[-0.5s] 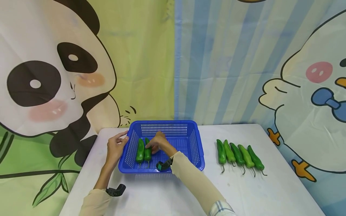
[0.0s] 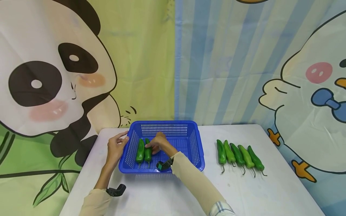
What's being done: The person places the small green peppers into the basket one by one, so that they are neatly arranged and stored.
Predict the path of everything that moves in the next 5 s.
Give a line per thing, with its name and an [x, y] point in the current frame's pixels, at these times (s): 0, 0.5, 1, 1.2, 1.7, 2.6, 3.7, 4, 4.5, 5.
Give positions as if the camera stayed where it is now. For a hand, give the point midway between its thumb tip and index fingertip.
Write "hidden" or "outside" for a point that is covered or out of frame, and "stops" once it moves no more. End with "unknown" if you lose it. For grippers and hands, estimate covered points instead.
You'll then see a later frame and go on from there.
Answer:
right hand: [148, 146] [148, 146] [152, 145] [155, 144] [163, 140] [175, 135] [201, 132] [208, 133] [216, 137] [219, 142]

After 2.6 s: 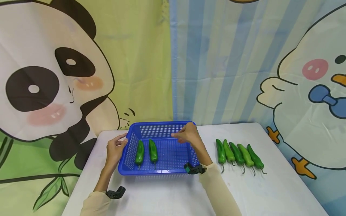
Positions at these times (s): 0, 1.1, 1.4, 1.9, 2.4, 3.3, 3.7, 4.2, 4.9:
dark green pepper: [221, 152] [221, 152] [221, 152] [221, 152] [221, 152] [219, 152] [217, 151] [215, 152] [212, 151]
right hand: [174, 136] [200, 132] [206, 133] [215, 137] [218, 142] [220, 145] [219, 147] [218, 148] [214, 148]

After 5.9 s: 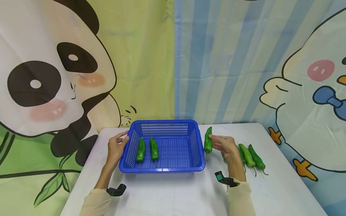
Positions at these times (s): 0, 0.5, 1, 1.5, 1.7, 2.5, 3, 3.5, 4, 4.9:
dark green pepper: [208, 140] [202, 138] [191, 138] [178, 138] [174, 137] [165, 137] [164, 139] [162, 141] [163, 144] [159, 147]
right hand: [209, 137] [203, 134] [192, 133] [178, 132] [175, 133] [164, 133] [164, 135] [163, 136] [164, 138] [160, 143]

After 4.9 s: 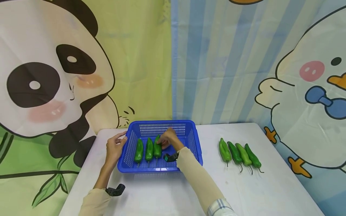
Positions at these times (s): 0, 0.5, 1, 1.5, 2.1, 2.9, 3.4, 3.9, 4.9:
right hand: [158, 143] [156, 143] [156, 144] [161, 138] [171, 134] [191, 130] [205, 131] [214, 139] [220, 148]

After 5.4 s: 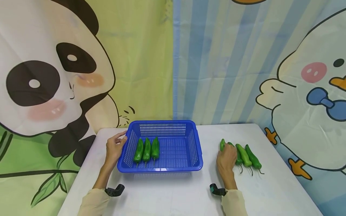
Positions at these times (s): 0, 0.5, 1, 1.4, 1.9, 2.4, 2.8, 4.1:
light green pepper: [223, 150] [221, 150] [217, 150] [216, 148] [213, 146] [212, 141] [205, 135] [179, 135]
right hand: [221, 151] [221, 147] [218, 147] [217, 144] [215, 143] [214, 139] [207, 132] [180, 133]

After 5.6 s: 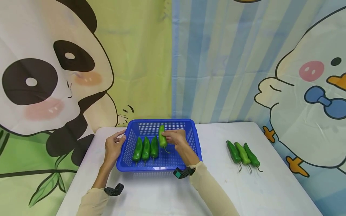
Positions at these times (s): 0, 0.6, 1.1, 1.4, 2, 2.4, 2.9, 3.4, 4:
light green pepper: [162, 137] [161, 139] [162, 142] [162, 144] [162, 147] [163, 147] [165, 147] stops
right hand: [162, 133] [160, 136] [161, 138] [162, 141] [161, 144] [162, 144] [162, 144] [168, 140] [173, 137]

